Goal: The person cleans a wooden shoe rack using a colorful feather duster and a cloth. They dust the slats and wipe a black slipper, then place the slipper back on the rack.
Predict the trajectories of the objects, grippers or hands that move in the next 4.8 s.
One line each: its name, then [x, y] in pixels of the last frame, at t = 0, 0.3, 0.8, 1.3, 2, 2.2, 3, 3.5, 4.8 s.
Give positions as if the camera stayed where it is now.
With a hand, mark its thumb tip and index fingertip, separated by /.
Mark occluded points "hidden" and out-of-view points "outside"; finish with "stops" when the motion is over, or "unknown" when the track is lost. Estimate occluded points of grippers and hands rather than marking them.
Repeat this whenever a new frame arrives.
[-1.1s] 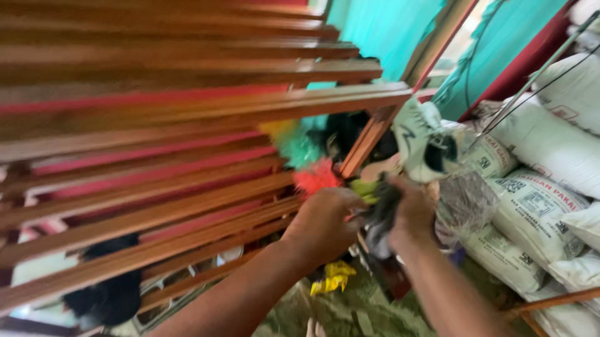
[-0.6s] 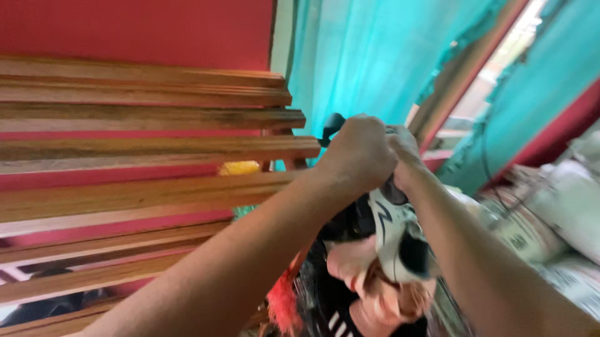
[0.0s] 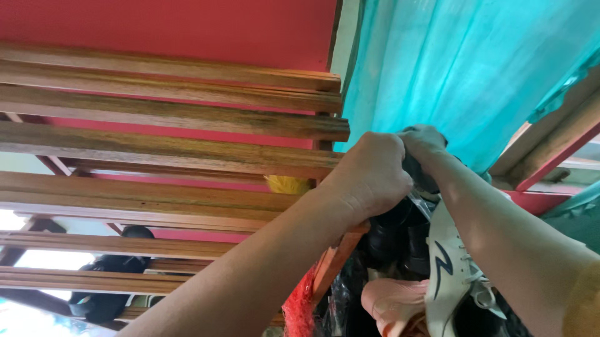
gray and yellow cloth: [420, 168] [441, 137] [266, 60] outside outside outside outside outside outside
black strapped slipper: hidden hidden [187, 58] outside outside outside outside outside outside
left hand: [401, 175]/[395, 168] [410, 143]/[417, 123] [151, 17]/[170, 29] outside outside [67, 75]/[99, 93] outside outside outside
right hand: [396, 137]/[399, 140] [448, 98]/[453, 97] [233, 52]/outside outside outside outside unknown

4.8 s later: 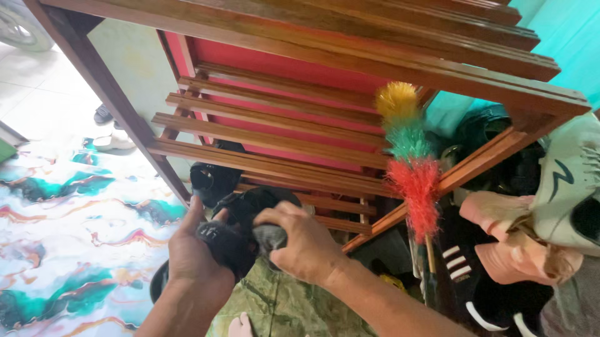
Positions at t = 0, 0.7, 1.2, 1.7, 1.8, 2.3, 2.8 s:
gray and yellow cloth: [270, 240] [280, 219] [280, 225] [286, 225] [292, 229] [286, 205] [278, 279]
black strapped slipper: [227, 239] [219, 220] [218, 221] [226, 218] [228, 220] [231, 207] [232, 221]
left hand: [194, 199]/[228, 209] [229, 195]/[243, 203] [233, 201]/[238, 209] [234, 199]/[241, 205] [237, 201]/[245, 207] [226, 184]/[244, 191] [215, 208]/[233, 204]
right hand: [281, 254]/[262, 230] [270, 213]/[267, 212] [272, 219]/[274, 201] [281, 208]/[275, 213] [286, 210]/[279, 216] [281, 196]/[285, 189] [259, 255]/[262, 255]

